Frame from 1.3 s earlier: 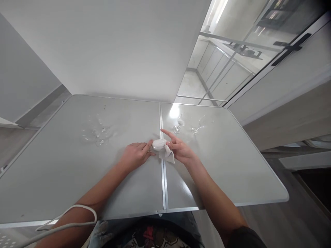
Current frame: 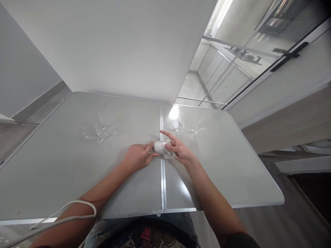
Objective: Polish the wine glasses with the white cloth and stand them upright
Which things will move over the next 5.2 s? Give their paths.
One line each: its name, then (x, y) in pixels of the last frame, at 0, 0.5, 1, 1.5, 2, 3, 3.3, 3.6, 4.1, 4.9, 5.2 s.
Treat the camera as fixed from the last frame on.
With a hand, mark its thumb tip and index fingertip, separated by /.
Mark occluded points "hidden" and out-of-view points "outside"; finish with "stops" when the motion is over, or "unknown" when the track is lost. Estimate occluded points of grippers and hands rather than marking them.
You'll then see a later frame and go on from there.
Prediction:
white cloth: (164, 149) (163, 149) (162, 146) (168, 132) (170, 136) (164, 146) (166, 142) (174, 147) (165, 144) (175, 145) (175, 136)
clear wine glass: (157, 148) (155, 153) (156, 148) (155, 141) (157, 147) (161, 149) (161, 150) (165, 153) (163, 148) (168, 149) (162, 146)
left hand: (156, 153)/(152, 146) (158, 153)/(151, 162) (158, 153)/(153, 154) (154, 146)/(155, 142) (155, 152)/(155, 157) (160, 150)/(158, 159) (160, 154)/(155, 159) (163, 160)/(157, 165) (160, 157)/(156, 162) (163, 157)/(159, 164) (159, 150)/(160, 158)
right hand: (165, 145)/(161, 131) (163, 157)/(157, 138) (164, 144)/(159, 135) (180, 131)/(173, 129) (178, 131)/(173, 131) (165, 151)/(159, 133) (163, 145)/(174, 126) (173, 147)/(169, 129) (159, 149)/(167, 129) (177, 138)/(164, 136) (179, 133)/(174, 129)

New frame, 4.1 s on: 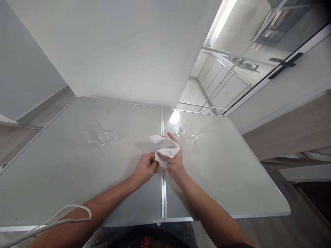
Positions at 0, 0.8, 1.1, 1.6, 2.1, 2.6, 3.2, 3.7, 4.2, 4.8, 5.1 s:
white cloth: (166, 149) (175, 150) (176, 141) (158, 152) (159, 160) (160, 160) (161, 155) (166, 143) (168, 143) (174, 148) (160, 158)
clear wine glass: (163, 153) (168, 154) (163, 151) (152, 147) (152, 147) (149, 146) (149, 148) (145, 149) (150, 157) (146, 151) (149, 154)
left hand: (160, 162)/(157, 167) (164, 162)/(159, 170) (160, 156)/(160, 163) (153, 153)/(147, 160) (148, 150)/(154, 141) (143, 148)/(149, 137) (150, 154)/(147, 139) (154, 160)/(140, 141) (158, 165)/(150, 149) (156, 158)/(144, 141) (157, 161)/(147, 144)
right hand: (159, 154)/(168, 134) (178, 143)/(165, 141) (180, 138)/(174, 134) (156, 153)/(156, 156) (154, 162)/(155, 163) (154, 160)/(154, 164) (162, 153)/(158, 155) (161, 145)/(159, 143) (160, 149)/(162, 145) (166, 145)/(166, 146) (156, 159)/(154, 154)

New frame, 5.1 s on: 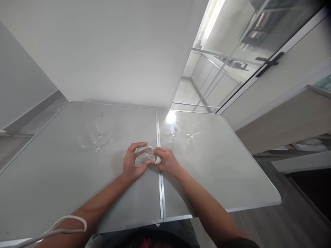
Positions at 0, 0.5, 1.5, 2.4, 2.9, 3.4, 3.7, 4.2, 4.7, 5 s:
white cloth: (157, 159) (208, 139) (204, 141) (181, 142) (162, 157) (163, 145) (165, 141) (154, 153) (157, 156) (156, 162)
clear wine glass: (146, 155) (218, 144) (211, 133) stops
clear wine glass: (90, 144) (90, 144) (90, 144) (127, 141) (146, 139) (146, 139) (150, 139) (147, 152) stops
left hand: (154, 162)/(143, 146) (156, 165)/(151, 150) (87, 166)/(65, 161) unknown
right hand: (153, 160)/(150, 155) (209, 130)/(207, 130) (205, 138)/(208, 137) (193, 141)/(187, 141) (162, 149)/(167, 152) (171, 135)/(169, 140) (176, 134)/(171, 135) (159, 165)/(154, 142) (163, 160)/(154, 142) (158, 164)/(149, 147)

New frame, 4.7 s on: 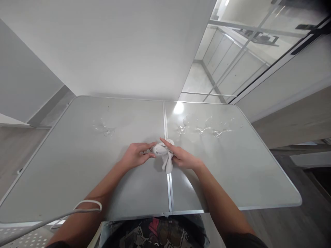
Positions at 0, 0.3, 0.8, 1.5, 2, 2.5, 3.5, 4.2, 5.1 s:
white cloth: (164, 154) (164, 160) (165, 148) (164, 146) (174, 143) (168, 142) (161, 146) (166, 145) (155, 154)
clear wine glass: (155, 150) (156, 152) (159, 151) (158, 149) (157, 149) (157, 142) (159, 150) (160, 150) (150, 147)
left hand: (155, 155)/(156, 145) (155, 154)/(155, 148) (157, 153)/(159, 147) (156, 153)/(159, 147) (158, 150)/(160, 149) (156, 146)/(154, 144) (154, 155)/(155, 160) (163, 157)/(155, 147) (152, 150)/(151, 137)
right hand: (171, 158)/(162, 139) (166, 161)/(157, 145) (165, 148)/(163, 134) (164, 147)/(163, 135) (175, 144)/(174, 133) (166, 148)/(164, 134) (167, 148)/(163, 146) (168, 148)/(162, 143) (155, 157)/(156, 155)

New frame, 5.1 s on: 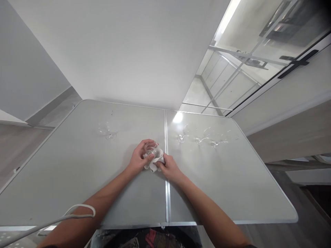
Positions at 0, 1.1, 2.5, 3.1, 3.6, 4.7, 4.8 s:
white cloth: (156, 160) (158, 161) (159, 158) (161, 153) (165, 148) (168, 147) (163, 145)
left hand: (154, 154)/(153, 142) (150, 154)/(150, 142) (151, 155)/(149, 141) (151, 156)/(148, 141) (155, 166)/(150, 146) (157, 166)/(154, 150) (157, 167)/(154, 150)
right hand: (155, 162)/(156, 160) (159, 160)/(159, 160) (159, 157)/(158, 154) (161, 156)/(159, 150) (162, 152)/(161, 150) (165, 150)/(166, 147) (165, 150)/(164, 147)

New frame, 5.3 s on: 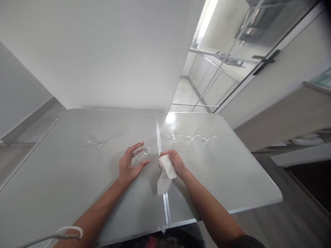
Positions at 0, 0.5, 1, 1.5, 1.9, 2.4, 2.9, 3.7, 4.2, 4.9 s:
white cloth: (166, 173) (172, 169) (189, 167) (186, 183) (154, 150) (149, 146) (147, 151) (149, 153) stops
clear wine glass: (142, 154) (174, 147) (190, 145) (185, 148) stops
clear wine glass: (96, 141) (96, 141) (96, 141) (90, 143) (129, 150) (139, 151) (141, 154) (146, 156) stops
left hand: (149, 162)/(139, 146) (138, 157)/(129, 145) (72, 152)/(59, 149) (103, 138)/(86, 135) (132, 149)/(133, 140) (140, 159)/(141, 148) (143, 162)/(143, 148) (145, 161)/(144, 161) (144, 161)/(145, 157) (147, 161)/(146, 162)
right hand: (166, 152)/(159, 162) (169, 151)/(167, 151) (186, 150)/(187, 149) (185, 174)/(189, 164) (165, 139)/(160, 142) (158, 144)/(154, 141) (148, 153)/(149, 138) (158, 146)/(152, 137) (157, 144)/(150, 139) (159, 142)/(151, 141)

